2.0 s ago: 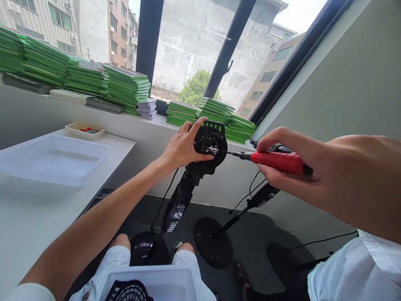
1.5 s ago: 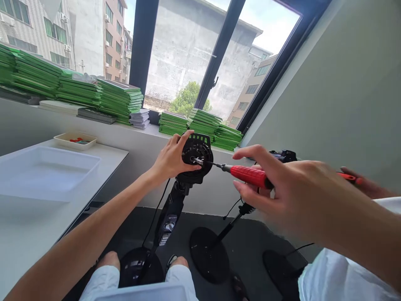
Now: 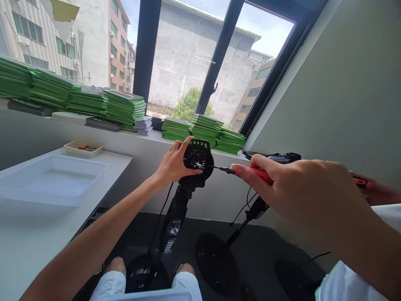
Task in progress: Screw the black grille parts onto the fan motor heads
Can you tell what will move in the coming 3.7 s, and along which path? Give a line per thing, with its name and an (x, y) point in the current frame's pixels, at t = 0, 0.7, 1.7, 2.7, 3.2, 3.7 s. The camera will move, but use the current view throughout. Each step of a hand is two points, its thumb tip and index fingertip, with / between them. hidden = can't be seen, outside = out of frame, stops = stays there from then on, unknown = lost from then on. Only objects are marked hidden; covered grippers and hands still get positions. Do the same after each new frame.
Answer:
red-handled screwdriver: (246, 171) (241, 170) (243, 168) (236, 170) (238, 170) (211, 260)
left hand: (199, 170)/(193, 138) (199, 170)/(193, 137) (198, 169)/(192, 137) (198, 169)/(192, 137) (198, 170)/(192, 137) (150, 200)/(157, 193)
right hand: (239, 168)/(255, 171) (236, 170)/(244, 159) (240, 166)/(260, 166) (234, 177)/(238, 167) (236, 173)/(244, 162) (216, 269)/(219, 263)

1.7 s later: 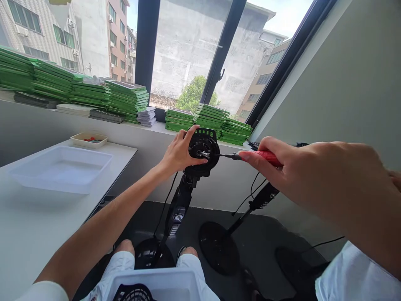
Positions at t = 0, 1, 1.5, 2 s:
red-handled screwdriver: (253, 156) (246, 157) (249, 157) (217, 245)
left hand: (205, 159)/(199, 126) (204, 159)/(199, 126) (205, 160)/(199, 126) (157, 189)/(163, 182)
right hand: (251, 153)/(272, 154) (245, 164)/(249, 155) (247, 160)/(255, 150) (221, 253)/(225, 248)

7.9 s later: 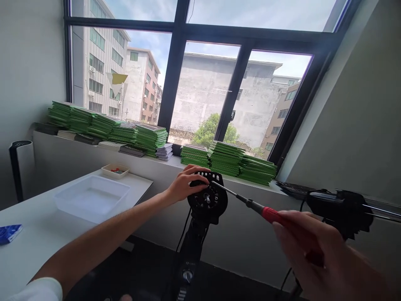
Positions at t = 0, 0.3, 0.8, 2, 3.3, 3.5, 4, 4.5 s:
red-handled screwdriver: (268, 214) (248, 204) (235, 190) (219, 172) (219, 191) (223, 195) (223, 188) (225, 188)
left hand: (208, 185)/(209, 184) (208, 184)/(210, 183) (208, 184)/(210, 183) (208, 175)/(209, 170) (206, 179)/(205, 173) stops
right hand: (281, 230)/(277, 213) (250, 210)/(248, 203) (232, 192)/(251, 194) (214, 175)/(219, 166) (230, 199)/(233, 205) (220, 195)/(248, 204) (217, 188)/(235, 183) (219, 191)/(232, 181)

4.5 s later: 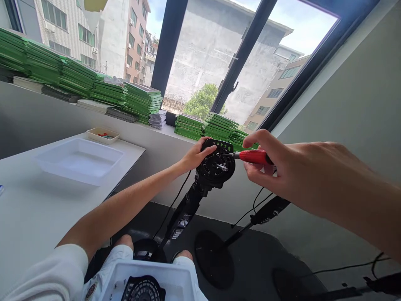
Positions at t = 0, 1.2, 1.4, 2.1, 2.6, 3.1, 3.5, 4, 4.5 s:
red-handled screwdriver: (247, 156) (250, 148) (248, 153) (248, 151) (252, 152) (252, 150) (247, 148) (243, 150) (246, 148)
right hand: (243, 159)/(255, 150) (245, 149)/(258, 143) (240, 156)/(250, 147) (242, 152)/(249, 143) (244, 153)/(262, 151) (238, 150)/(262, 149) (243, 148)/(257, 147) (234, 158)/(241, 143) (242, 154)/(248, 141)

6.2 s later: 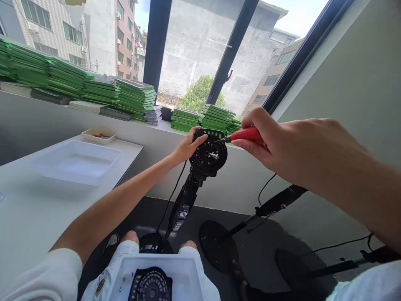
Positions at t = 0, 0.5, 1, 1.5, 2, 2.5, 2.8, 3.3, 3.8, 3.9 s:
red-handled screwdriver: (242, 135) (245, 133) (242, 137) (242, 137) (240, 139) (246, 144) (205, 262) outside outside outside
left hand: (206, 134)/(204, 130) (207, 135)/(205, 130) (207, 134)/(205, 130) (207, 135)/(204, 130) (207, 135)/(205, 130) (206, 133)/(205, 129) (166, 183)/(171, 177) outside (118, 278)/(121, 279) (119, 278)/(121, 280)
right hand: (239, 138)/(248, 124) (236, 132)/(253, 123) (235, 143)/(238, 128) (239, 140)/(245, 129) (236, 145)/(242, 133) (255, 160)/(248, 145) (208, 273)/(203, 265) outside outside outside

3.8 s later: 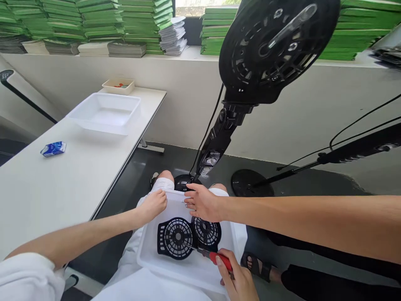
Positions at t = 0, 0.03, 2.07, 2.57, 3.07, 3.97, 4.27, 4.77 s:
left hand: (160, 204)/(163, 205) (161, 205)/(164, 205) (259, 42)/(261, 31) (261, 45)/(260, 50) (254, 47)/(258, 42) (254, 47)/(259, 41) (250, 51)/(258, 41) (253, 50)/(262, 40)

